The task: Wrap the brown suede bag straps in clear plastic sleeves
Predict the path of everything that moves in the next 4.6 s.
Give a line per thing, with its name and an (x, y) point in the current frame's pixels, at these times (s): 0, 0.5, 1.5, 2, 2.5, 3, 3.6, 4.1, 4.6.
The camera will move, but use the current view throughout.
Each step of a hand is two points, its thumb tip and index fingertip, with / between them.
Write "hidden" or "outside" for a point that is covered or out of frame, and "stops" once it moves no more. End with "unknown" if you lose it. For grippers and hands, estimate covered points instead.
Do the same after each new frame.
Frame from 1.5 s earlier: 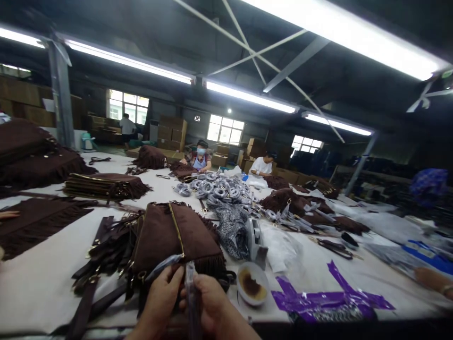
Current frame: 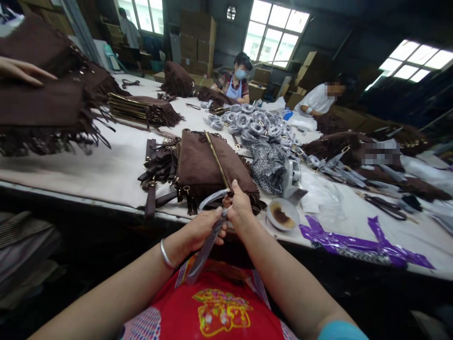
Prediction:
clear plastic sleeve: (209, 244) (220, 219) (223, 213) (224, 211) (224, 209) (219, 217) (217, 213) (223, 218) (204, 256)
left hand: (225, 209)/(227, 221) (227, 213)/(226, 223) (231, 216)/(226, 223) unknown
right hand: (235, 179)/(235, 191) (237, 195)/(234, 199) (304, 176)/(303, 177) (306, 195)/(302, 196) (287, 202)/(282, 205) (222, 211)/(222, 222) (221, 210)/(223, 221) (227, 223)/(222, 223) (225, 222)/(227, 215)

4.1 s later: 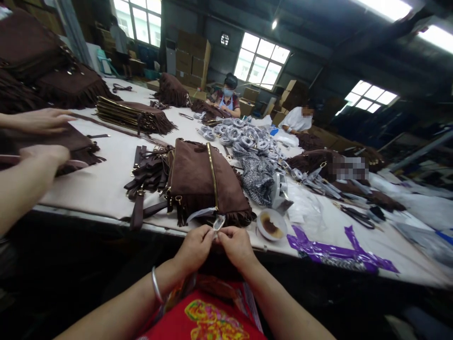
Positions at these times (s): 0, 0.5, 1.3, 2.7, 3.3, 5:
clear plastic sleeve: (216, 230) (195, 271) (211, 271) (216, 264) (222, 228) hidden
left hand: (216, 231)/(215, 241) (217, 232)/(218, 235) (214, 228)/(223, 239) (220, 233)/(217, 239) (223, 238)/(226, 240) (220, 156)/(217, 157)
right hand: (219, 235)/(214, 235) (218, 234)/(219, 226) (225, 235)/(222, 242) (221, 240)/(221, 245) (222, 241)/(219, 247) (229, 236)/(226, 234)

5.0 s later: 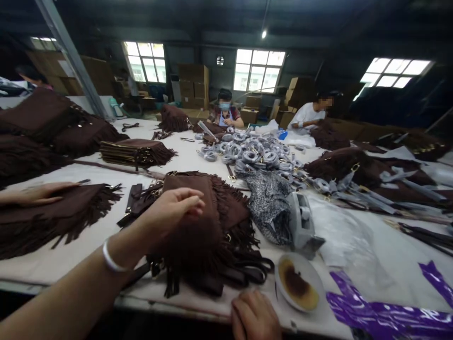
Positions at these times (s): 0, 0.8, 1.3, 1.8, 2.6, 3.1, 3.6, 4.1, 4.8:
brown suede fringed bag: (193, 222) (177, 227) (188, 234) (200, 241) (198, 237) stops
brown wrist strap with gold clasp: (241, 274) (241, 274) (216, 253) outside (213, 324) (211, 310) (214, 310) (214, 328) outside
clear plastic sleeve: hidden hidden hidden hidden hidden hidden hidden (257, 293) outside
left hand: (204, 202)/(204, 200) (151, 275)/(153, 269) (186, 276)/(177, 285) (217, 272)/(212, 287) (235, 329)/(233, 327) (231, 327)/(223, 324) (227, 319)/(219, 325) (232, 338)/(232, 321) outside
right hand: (236, 316)/(230, 313) outside (192, 310)/(191, 286) outside/(227, 326) (280, 333)/(279, 313) (283, 233)/(285, 239) (268, 218)/(270, 219) (266, 297)/(269, 301) outside

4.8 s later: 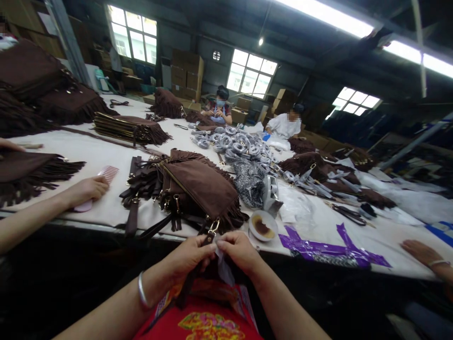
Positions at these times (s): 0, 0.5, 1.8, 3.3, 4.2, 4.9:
brown wrist strap with gold clasp: (197, 266) (210, 231) (219, 235) (222, 246) (228, 268) (222, 269)
clear plastic sleeve: (225, 264) (236, 272) (236, 276) (225, 250) (230, 275) (222, 266)
left hand: (219, 249)/(215, 255) (218, 241)/(221, 244) (222, 232)/(221, 235) unknown
right hand: (219, 241)/(217, 245) (231, 242)/(229, 244) (227, 256)/(225, 260) (219, 226)/(217, 227) (217, 220)/(218, 226) (221, 225)/(219, 225)

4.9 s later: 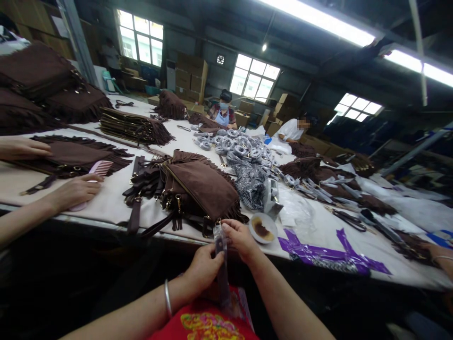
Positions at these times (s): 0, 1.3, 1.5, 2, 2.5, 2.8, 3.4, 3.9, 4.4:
brown wrist strap with gold clasp: (222, 269) (222, 264) (221, 263) (227, 270) (223, 275) (211, 272) (211, 268) (191, 266) (183, 277)
clear plastic sleeve: (222, 266) (222, 261) (221, 261) (225, 261) (221, 260) (210, 265) (212, 261) (195, 254) (191, 261)
left hand: (229, 252)/(231, 254) (223, 224)/(223, 227) (223, 222)/(223, 225) (217, 221)/(215, 225) (215, 230)/(219, 237) (219, 234)/(219, 239) (220, 237)/(220, 243) (207, 230)/(209, 239) (209, 236)/(207, 249)
right hand: (222, 226)/(220, 225) (226, 213)/(225, 218) (229, 213)/(227, 213) (219, 253)/(218, 258) (217, 258)/(215, 268) (224, 233)/(222, 235) (218, 213)/(219, 221) (215, 216)/(217, 223) (208, 238)/(207, 235)

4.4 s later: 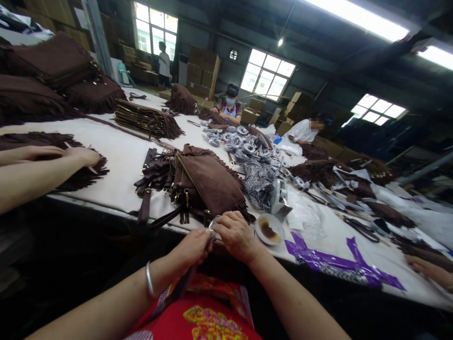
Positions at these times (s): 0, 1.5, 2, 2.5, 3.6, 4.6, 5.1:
brown wrist strap with gold clasp: (190, 269) (203, 239) hidden hidden (200, 239) (202, 251) (210, 246)
clear plastic sleeve: (198, 255) (209, 230) hidden hidden (202, 235) (209, 238) (212, 237)
right hand: (215, 234)/(215, 231) (241, 218)/(236, 214) (288, 192)/(287, 194) (291, 213)/(290, 215) (205, 234)/(205, 240) (211, 242)/(215, 234) (216, 243)/(215, 250)

